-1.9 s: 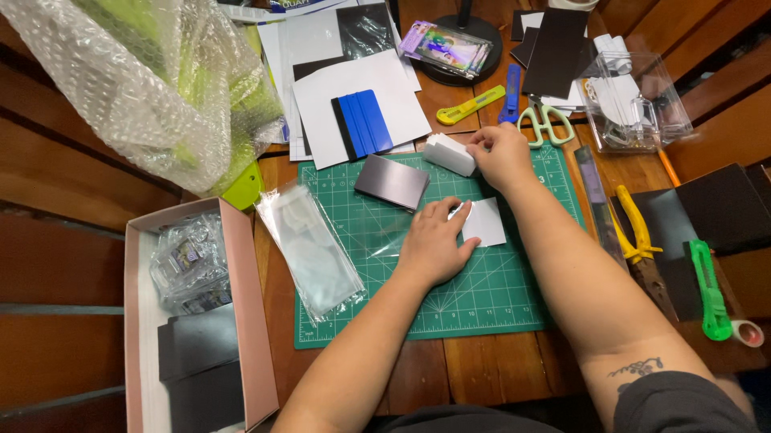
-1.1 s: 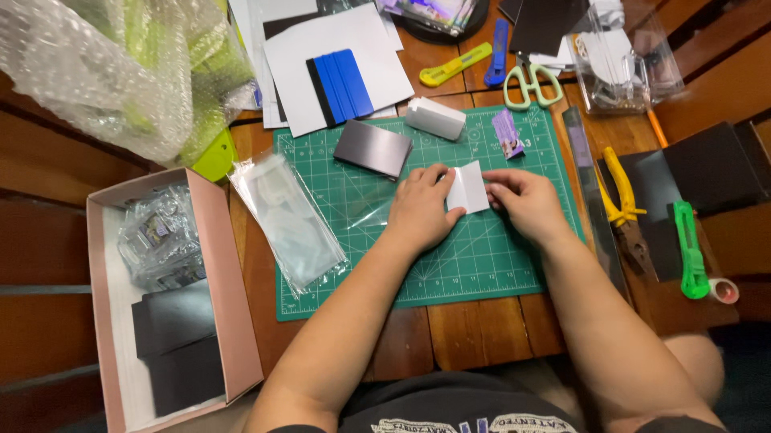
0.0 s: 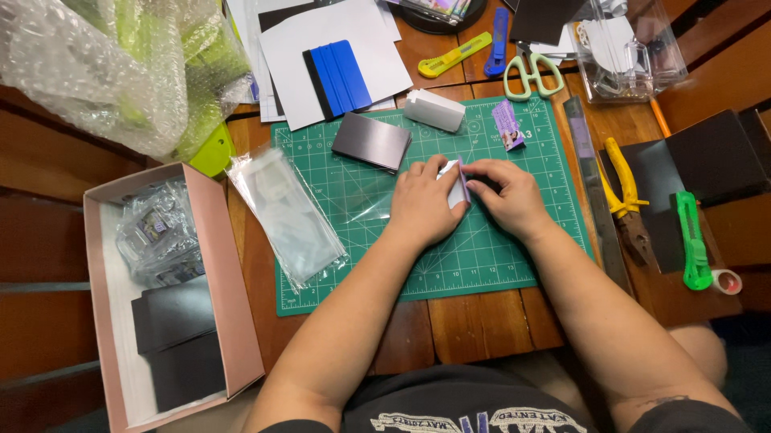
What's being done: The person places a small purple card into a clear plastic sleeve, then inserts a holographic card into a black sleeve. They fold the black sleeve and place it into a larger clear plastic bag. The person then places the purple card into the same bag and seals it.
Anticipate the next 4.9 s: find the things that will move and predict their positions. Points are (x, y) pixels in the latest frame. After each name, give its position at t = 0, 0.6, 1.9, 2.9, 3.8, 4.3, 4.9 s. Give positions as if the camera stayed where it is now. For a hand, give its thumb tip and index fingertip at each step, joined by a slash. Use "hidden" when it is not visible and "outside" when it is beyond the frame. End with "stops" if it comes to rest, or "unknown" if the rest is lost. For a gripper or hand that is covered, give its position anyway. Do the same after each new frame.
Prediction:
left hand: (464, 205)/(459, 167) (450, 197)/(449, 174) (439, 189)/(440, 182) (439, 190)/(441, 182) (440, 189)/(440, 182) (449, 201)/(447, 173) (451, 205)/(446, 172)
right hand: (468, 183)/(465, 169) (461, 186)/(457, 176) (457, 188)/(452, 180) (456, 189)/(451, 180) (456, 189)/(451, 180) (458, 191)/(453, 181) (452, 161)/(472, 156)

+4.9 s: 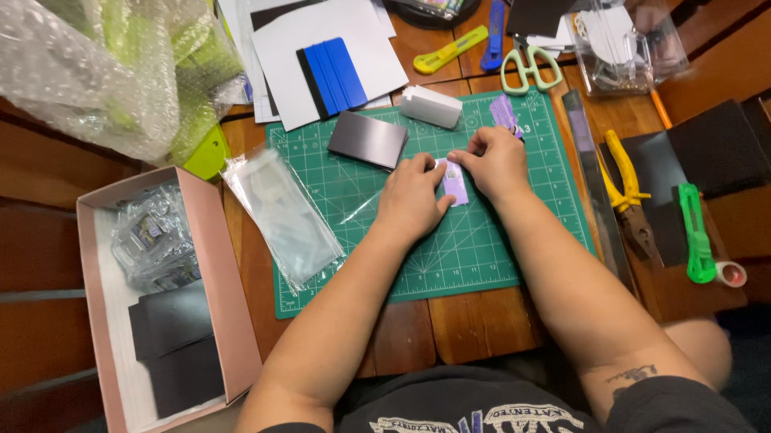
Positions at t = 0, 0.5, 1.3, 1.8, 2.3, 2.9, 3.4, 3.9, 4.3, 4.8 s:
purple folded header card with white back: (454, 183) (456, 186) (453, 179) (453, 182) (454, 181) (450, 177) (445, 186) (453, 180) (450, 173) (432, 174)
clear plastic sleeve: (371, 204) (372, 208) (372, 208) (369, 207) (368, 206) (367, 205) (366, 206) (369, 206) (370, 203) (426, 219)
left hand: (451, 202)/(445, 169) (452, 202)/(443, 163) (454, 200)/(455, 165) (452, 200)/(447, 162) (455, 206)/(442, 164) (453, 206)/(440, 164) (441, 195)/(436, 169) (439, 197)/(438, 168) (435, 197)/(436, 163) (448, 185)/(435, 141)
right hand: (451, 157)/(470, 152) (455, 166)/(473, 159) (465, 218)/(459, 198) (464, 197)/(454, 173) (479, 220)/(467, 195) (458, 200)/(445, 175) (451, 185)/(441, 162) (472, 200)/(470, 200) (443, 193)/(462, 142) (439, 181)/(437, 175)

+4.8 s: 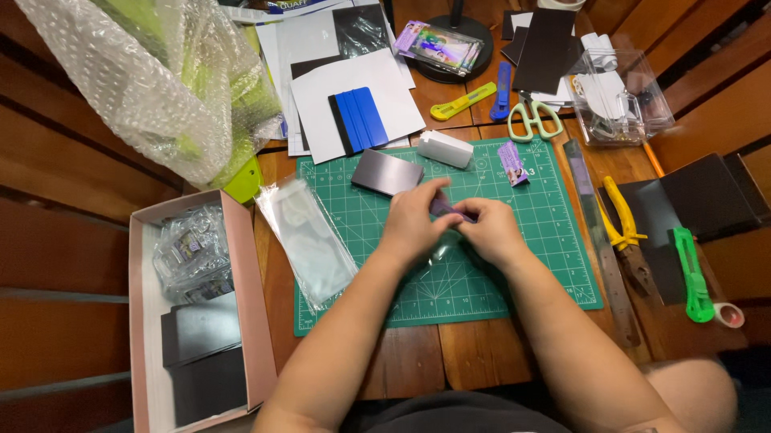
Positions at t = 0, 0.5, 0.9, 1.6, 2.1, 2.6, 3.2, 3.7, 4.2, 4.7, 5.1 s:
purple folded header card with white back: (446, 209) (451, 201) (447, 199) (447, 223) (447, 246) (395, 245) (377, 245) stops
clear plastic sleeve: (438, 250) (455, 259) (446, 257) (478, 207) (474, 239) (449, 240) (440, 245) (448, 248) (449, 250) stops
holographic photo card with dark back: (387, 172) (387, 172) (387, 172) (387, 172) (387, 172) (387, 172) (387, 172) (375, 172) (371, 171) (369, 170) (366, 165)
left hand: (460, 220)/(449, 180) (465, 207)/(450, 201) (447, 194)/(439, 189) (422, 169)/(452, 195) (475, 222)/(472, 256) (397, 223)/(399, 213) (465, 229)/(462, 224) (451, 232)/(444, 230) (455, 232)/(447, 224) (459, 233)/(451, 219) (463, 231)/(454, 215)
right hand: (451, 216)/(450, 211) (464, 191)/(471, 189) (465, 189)/(470, 188) (484, 190)/(492, 193) (465, 251)/(464, 228) (491, 236)/(492, 224) (463, 192)/(471, 187) (390, 200)/(390, 177) (380, 193)/(389, 175) (371, 192)/(387, 159) (365, 186)/(379, 148)

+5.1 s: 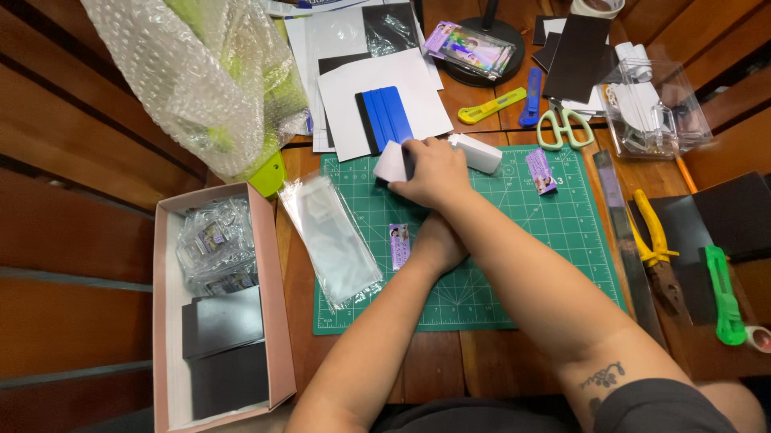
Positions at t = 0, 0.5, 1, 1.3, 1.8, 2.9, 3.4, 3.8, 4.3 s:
purple folded header card with white back: (400, 247) (398, 244) (398, 244) (399, 245) (400, 243) (421, 288) (420, 288) (424, 299) (430, 312)
holographic photo card with dark back: (394, 164) (443, 142) (480, 149) (550, 188) (555, 228) (542, 215) (538, 223) (528, 237) (506, 218)
left hand: (484, 235)/(474, 218) (486, 235)/(482, 231) stops
right hand: (391, 184)/(406, 147) (462, 131)/(433, 138) (490, 170)/(475, 136) (562, 193)/(558, 174) (576, 239)/(567, 210) (567, 220)/(552, 191) (560, 226)/(538, 200) (549, 231)/(516, 213) (535, 205)/(535, 181)

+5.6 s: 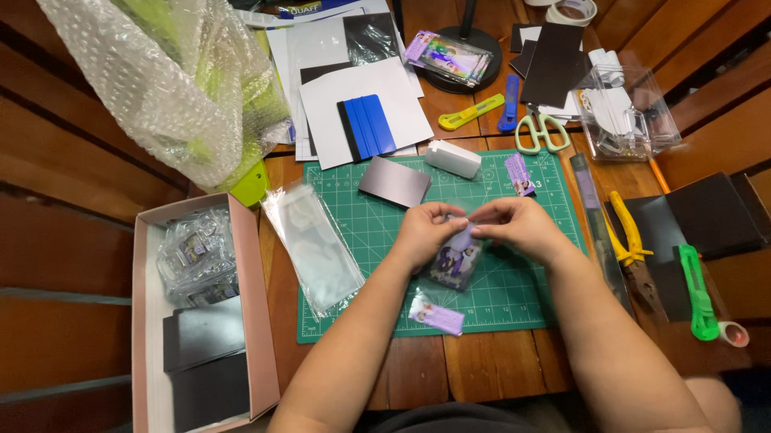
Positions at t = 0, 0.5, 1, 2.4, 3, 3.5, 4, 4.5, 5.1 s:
purple folded header card with white back: (437, 316) (455, 299) (449, 294) (447, 296) (447, 287) stops
clear plastic sleeve: (452, 267) (463, 250) (460, 246) (460, 247) (461, 240) stops
holographic photo card with dark back: (457, 255) (468, 233) (463, 231) (461, 243) stops
left hand: (470, 225)/(467, 214) (468, 246)/(466, 235) (465, 237)/(462, 233) (464, 238)/(463, 235) (462, 239)/(465, 233) (461, 237)/(466, 229) (462, 237)/(467, 229) (460, 236)/(464, 227) (455, 232)/(460, 226)
right hand: (470, 234)/(468, 217) (486, 206)/(488, 194) (480, 204)/(480, 193) (472, 219)/(469, 203) (476, 214)/(473, 198) (476, 212)/(475, 200) (474, 213)/(473, 201) (473, 212)/(472, 201) (483, 217)/(481, 204)

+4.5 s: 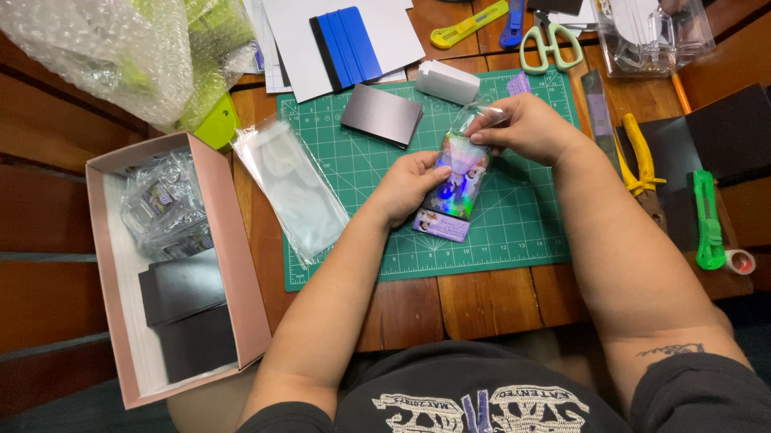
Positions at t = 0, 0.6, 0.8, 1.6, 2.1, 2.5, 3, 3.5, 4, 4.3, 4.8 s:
purple folded header card with white back: (441, 225) (438, 224) (438, 224) (440, 224) (439, 226) (440, 226) (440, 225) (456, 212) (458, 212) (462, 201) (461, 166)
clear plastic sleeve: (459, 172) (456, 172) (456, 172) (457, 173) (459, 174) (460, 174) (460, 172) (474, 156) (477, 155) (485, 143) (529, 173)
holographic photo card with dark back: (458, 176) (455, 175) (455, 174) (457, 175) (458, 176) (459, 177) (459, 174) (470, 160) (472, 160) (478, 154) (529, 173)
left hand: (455, 171)/(460, 161) (449, 167)/(455, 160) (450, 167)/(456, 161) (451, 167)/(456, 161) (454, 175)/(461, 162) (452, 178)/(460, 162) (453, 171)/(460, 151) (454, 213)/(455, 160) (458, 208)/(457, 146) (456, 207)/(455, 185) (426, 169)/(458, 173)
right hand: (469, 143)/(469, 131) (481, 148)/(479, 133) (482, 147)/(480, 133) (478, 145)/(472, 130) (480, 149)/(469, 131) (478, 147)/(467, 129) (477, 150)/(464, 128) (494, 129)/(483, 108) (498, 132)/(488, 108) (509, 120)/(508, 50) (556, 178)/(547, 169)

